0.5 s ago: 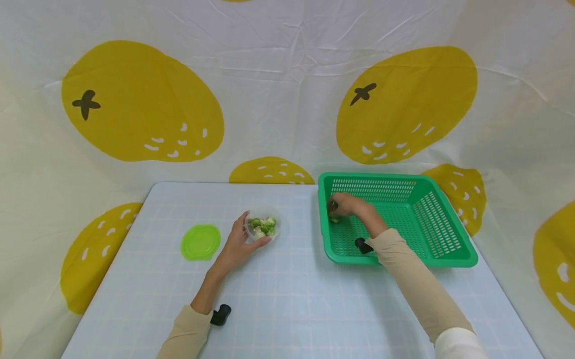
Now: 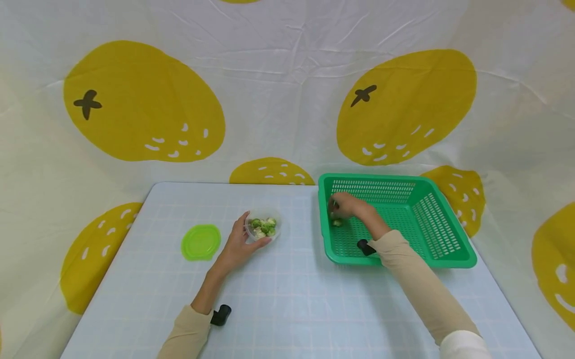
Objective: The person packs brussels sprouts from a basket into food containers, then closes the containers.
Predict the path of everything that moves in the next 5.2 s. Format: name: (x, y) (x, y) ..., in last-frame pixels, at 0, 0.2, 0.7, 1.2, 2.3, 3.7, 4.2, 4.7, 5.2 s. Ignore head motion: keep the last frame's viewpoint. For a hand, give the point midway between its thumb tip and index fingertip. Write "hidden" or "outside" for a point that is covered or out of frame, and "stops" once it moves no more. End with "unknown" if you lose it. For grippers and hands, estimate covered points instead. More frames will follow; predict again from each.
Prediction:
pale green brussels sprout: (332, 215) (333, 211) (338, 204) (336, 194) (307, 196) (272, 209) (268, 213) (266, 215) (263, 217)
right hand: (331, 213) (333, 211) (336, 205) (335, 196) (305, 197) (268, 211) (265, 214) (262, 216) (259, 218)

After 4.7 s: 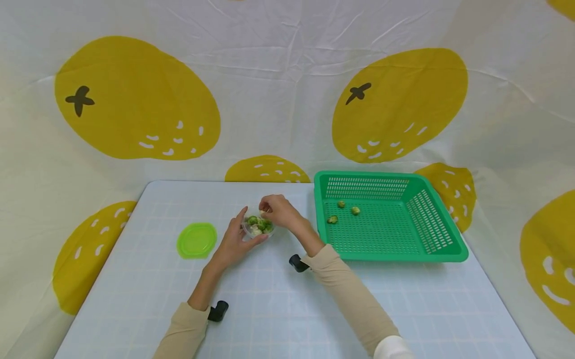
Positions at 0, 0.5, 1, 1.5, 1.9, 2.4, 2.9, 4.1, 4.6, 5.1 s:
right hand: (258, 214) (255, 216) (255, 215) (259, 211) (272, 202) (294, 193) (314, 192) (332, 207) (330, 216) (330, 219)

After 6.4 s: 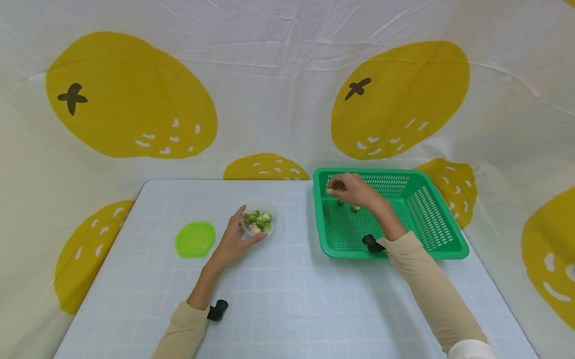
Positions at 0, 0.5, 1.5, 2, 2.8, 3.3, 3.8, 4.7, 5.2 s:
green brussels sprout: (330, 190) (319, 189) (281, 194) (266, 204) (262, 212) stops
right hand: (329, 193) (318, 191) (279, 197) (264, 205) (258, 212) (259, 213) (257, 215) (259, 209) (271, 197)

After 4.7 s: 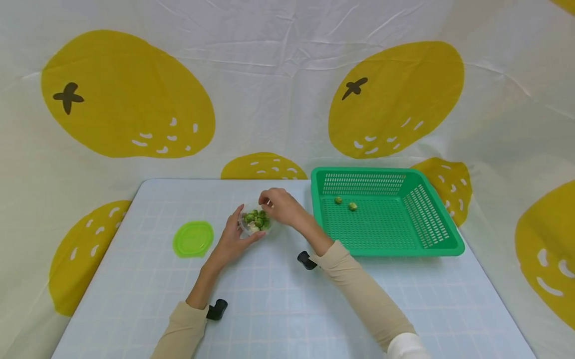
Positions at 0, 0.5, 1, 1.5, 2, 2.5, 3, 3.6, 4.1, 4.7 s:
right hand: (258, 208) (270, 195) (286, 186) (305, 180) (323, 180) (331, 183) (335, 191) (336, 197) stops

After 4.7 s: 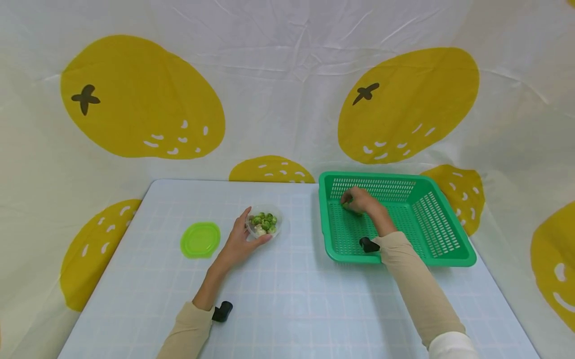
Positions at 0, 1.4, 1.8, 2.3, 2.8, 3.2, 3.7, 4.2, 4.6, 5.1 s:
green brussels sprout: (344, 204) (343, 192) (336, 190) (326, 195) (311, 198) (298, 199) (285, 206) (275, 212) (270, 217) (266, 223)
right hand: (345, 205) (340, 192) (335, 190) (324, 195) (308, 199) (296, 201) (281, 207) (272, 212) (265, 217) (262, 224)

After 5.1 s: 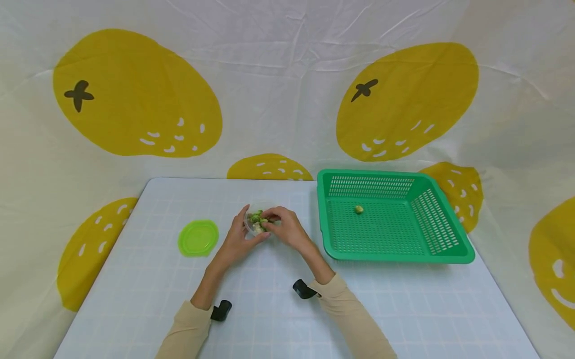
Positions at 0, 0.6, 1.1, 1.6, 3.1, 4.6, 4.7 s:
right hand: (260, 222) (258, 227) (256, 228) (255, 228) (290, 202) (349, 195) (351, 196)

